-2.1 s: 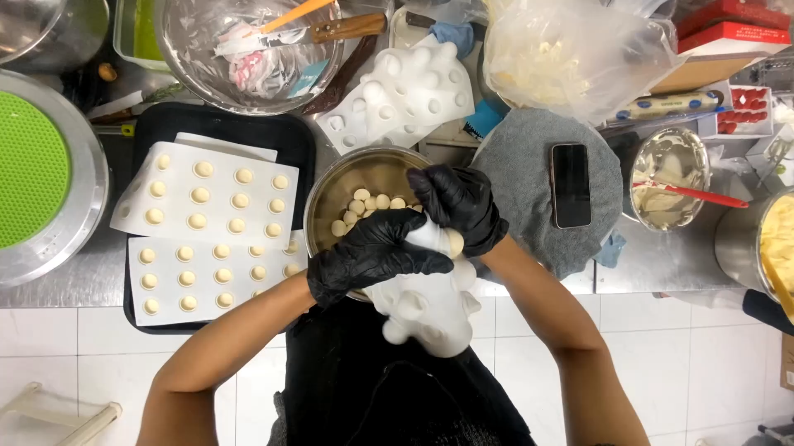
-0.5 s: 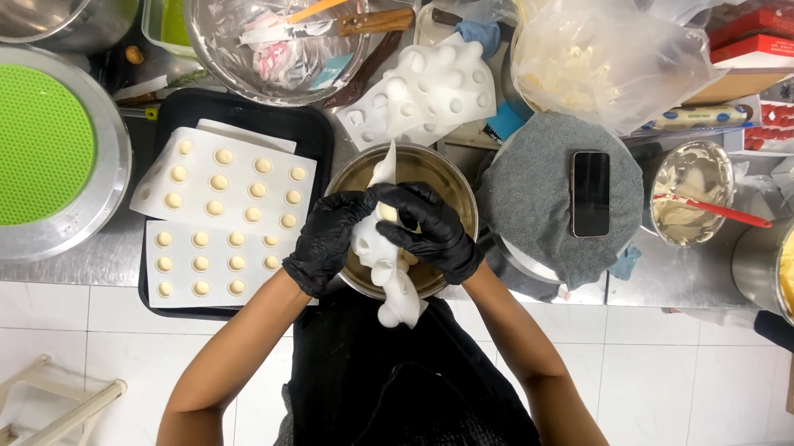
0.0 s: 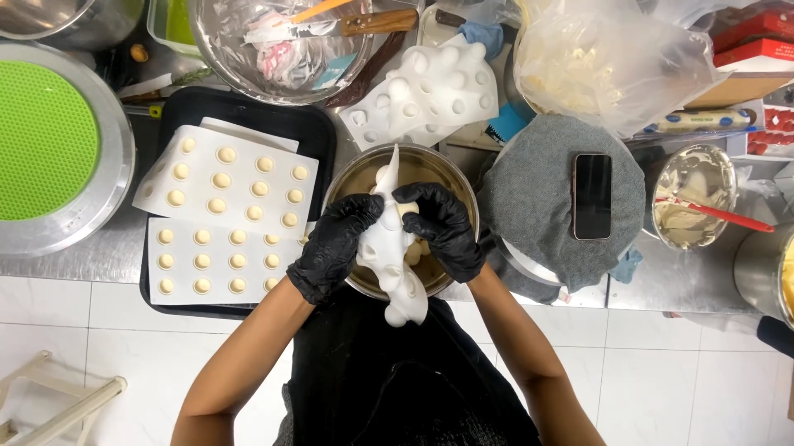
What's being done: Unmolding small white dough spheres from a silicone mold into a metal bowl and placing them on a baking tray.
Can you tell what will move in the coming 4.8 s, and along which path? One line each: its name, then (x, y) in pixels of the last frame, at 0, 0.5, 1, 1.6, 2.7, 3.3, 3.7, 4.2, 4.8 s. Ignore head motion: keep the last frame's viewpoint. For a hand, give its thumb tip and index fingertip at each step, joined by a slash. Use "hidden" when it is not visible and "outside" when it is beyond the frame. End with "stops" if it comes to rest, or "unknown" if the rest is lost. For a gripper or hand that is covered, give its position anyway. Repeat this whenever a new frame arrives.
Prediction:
white silicone mold: (391, 251) (382, 231) (382, 225) (403, 246) (374, 229) (374, 221) (361, 210) (384, 248) (390, 235)
left hand: (374, 203)/(384, 210) (342, 203)/(357, 203) (361, 219)/(339, 183) (408, 234)/(409, 209) (364, 187)/(373, 195) (356, 181)/(368, 182) (336, 184)/(357, 180) (388, 196)/(380, 190) (379, 171)/(395, 173)
right hand: (406, 224)/(405, 197) (457, 209)/(440, 192) (393, 200)/(388, 185) (416, 178)/(413, 184) (364, 212)/(369, 177) (385, 216)/(380, 209) (447, 198)/(434, 179) (391, 202)/(391, 169) (407, 163)/(410, 134)

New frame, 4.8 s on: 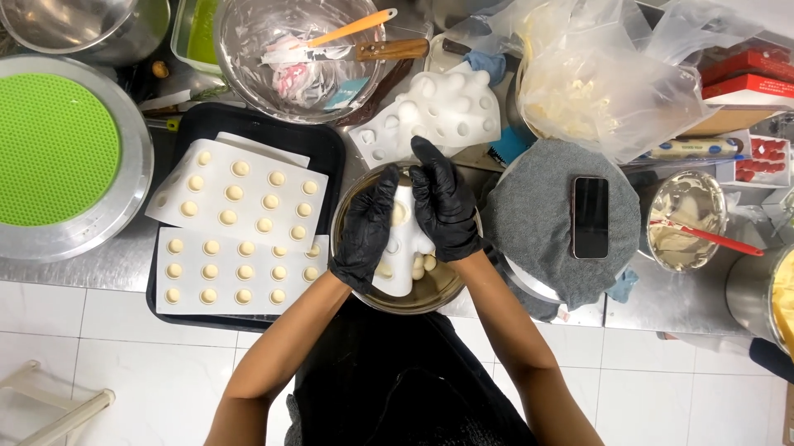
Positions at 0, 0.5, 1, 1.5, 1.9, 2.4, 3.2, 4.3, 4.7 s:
white silicone mold: (397, 242) (412, 220) (408, 205) (410, 203) (396, 218) (431, 215) (441, 211) (444, 132) (435, 108)
left hand: (388, 181)/(402, 183) (396, 190)/(402, 202) (398, 210)/(408, 206) (384, 160)/(398, 166) (398, 166)/(402, 170) (399, 229)/(401, 203) (421, 232)/(429, 214) (420, 170)/(436, 160) (364, 162)/(369, 148)
right hand: (415, 173)/(420, 146) (398, 217)/(405, 179) (404, 220)/(398, 192) (401, 274)/(384, 261) (432, 263)/(430, 232) (451, 189)/(451, 167) (459, 169)/(462, 153) (432, 224)/(445, 200) (471, 159)/(484, 116)

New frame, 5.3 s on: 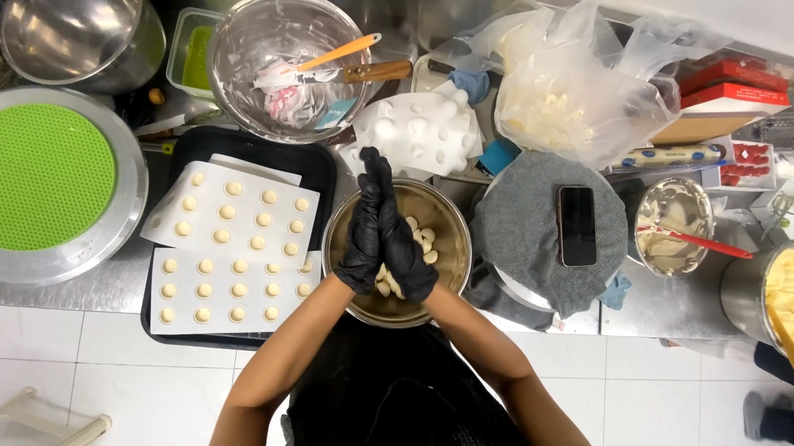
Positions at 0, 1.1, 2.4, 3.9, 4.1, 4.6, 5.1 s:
white silicone mold: (232, 213) (232, 213) (350, 245) (367, 268) (370, 273) (364, 254) (408, 243)
left hand: (373, 190)/(394, 172) (335, 211)/(318, 180) (322, 261)/(325, 237) (390, 230)/(393, 230) (388, 226)/(388, 237) (353, 204)/(361, 209) (400, 259)/(393, 220)
right hand: (383, 208)/(385, 174) (367, 224)/(356, 197) (386, 227)/(381, 190) (423, 199)/(419, 177) (396, 246)/(396, 216) (430, 247)/(428, 219) (412, 232)/(409, 214)

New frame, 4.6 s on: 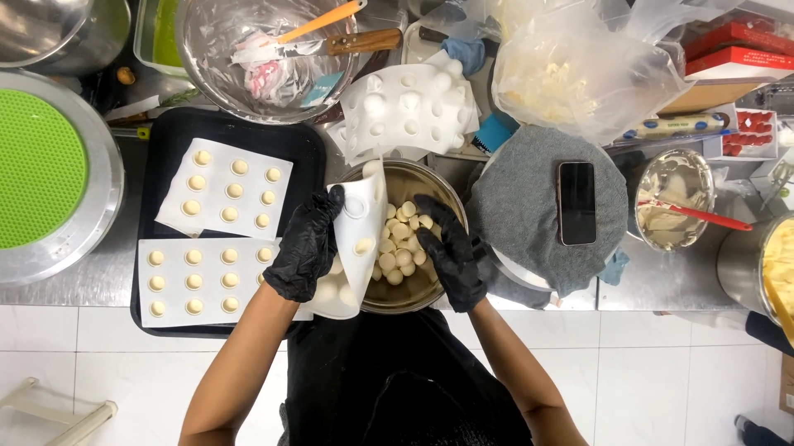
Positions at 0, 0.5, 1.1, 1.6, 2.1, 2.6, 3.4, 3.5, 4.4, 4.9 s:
white silicone mold: (351, 242) (392, 232) (398, 258) (375, 217) (360, 229) (371, 238) (375, 253) (369, 246) (333, 245) (378, 270)
left hand: (337, 190)/(346, 195) (385, 248)/(376, 208) (404, 277)/(413, 253) (382, 234)/(387, 214) (335, 220)/(350, 220) (366, 226)/(352, 204) (358, 207)/(371, 212) (355, 206)/(369, 213) (319, 185)/(332, 182) (387, 270)/(383, 244)
right hand: (418, 233)/(415, 203) (396, 220)/(393, 200) (413, 185)/(415, 184) (397, 215)/(395, 180) (414, 246)/(409, 224) (379, 204)/(377, 184) (369, 226)/(364, 195) (370, 228)/(367, 201) (379, 212)/(370, 198) (371, 207)/(386, 213)

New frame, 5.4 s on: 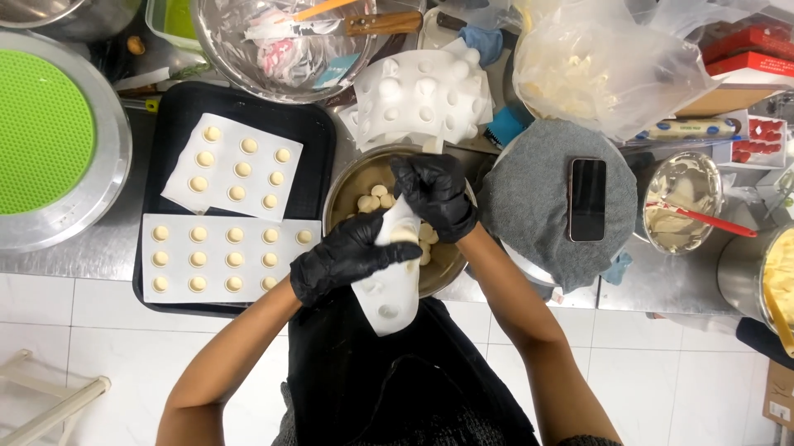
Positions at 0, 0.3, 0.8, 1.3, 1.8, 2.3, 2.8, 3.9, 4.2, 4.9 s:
white silicone mold: (392, 263) (394, 250) (388, 228) (402, 236) (377, 199) (396, 207) (396, 211) (398, 211) (397, 216) (406, 217)
left hand: (414, 258)/(418, 234) (395, 224)/(397, 213) (377, 197)/(378, 227) (376, 233)/(375, 216) (396, 229)/(396, 218) (407, 232)/(405, 200) (398, 221)/(394, 194) (395, 204)/(403, 197) (390, 199)/(399, 195) (362, 266)/(357, 239)
right hand: (404, 177)/(400, 170) (395, 222)/(384, 185) (407, 223)/(410, 205) (465, 231)/(441, 222) (412, 229)/(420, 201) (435, 208)/(439, 188) (436, 201)/(457, 166) (405, 235)/(406, 219) (445, 226)/(452, 217) (452, 221)/(456, 195)

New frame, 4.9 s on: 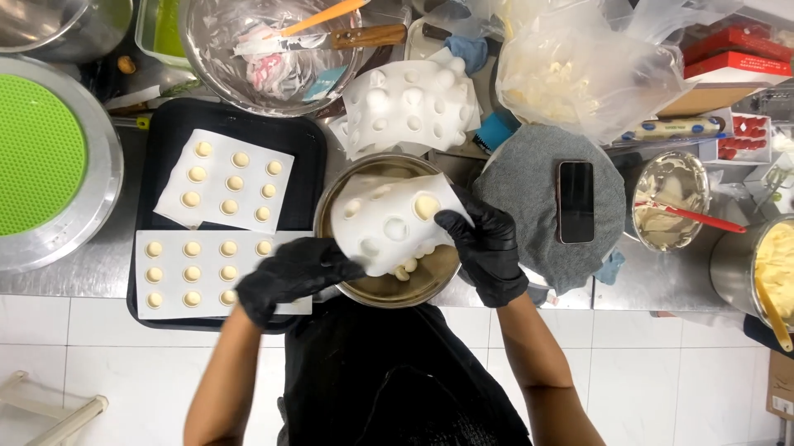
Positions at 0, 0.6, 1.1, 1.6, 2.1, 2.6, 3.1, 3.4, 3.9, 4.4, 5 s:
white silicone mold: (395, 221) (413, 279) (384, 231) (381, 164) (357, 181) (401, 211) (399, 220) (379, 216) (365, 193) (366, 199) (384, 211)
left hand: (354, 271)/(349, 245) (414, 284)/(427, 240) (386, 215)/(391, 205) (358, 191)/(365, 203) (315, 179)/(328, 166) (350, 215)/(369, 202) (388, 256)/(396, 234) (386, 269)/(388, 242) (369, 219)/(367, 246) (346, 213)/(337, 177) (385, 251)/(387, 220)
right hand: (440, 223)/(443, 197) (417, 250)/(423, 221) (399, 214)/(398, 174) (378, 233)/(367, 215) (439, 219)/(444, 193) (425, 211)/(424, 184) (426, 193)/(428, 175) (420, 181)/(418, 174) (389, 249)/(384, 214) (442, 225)/(440, 204) (390, 220)/(396, 189)

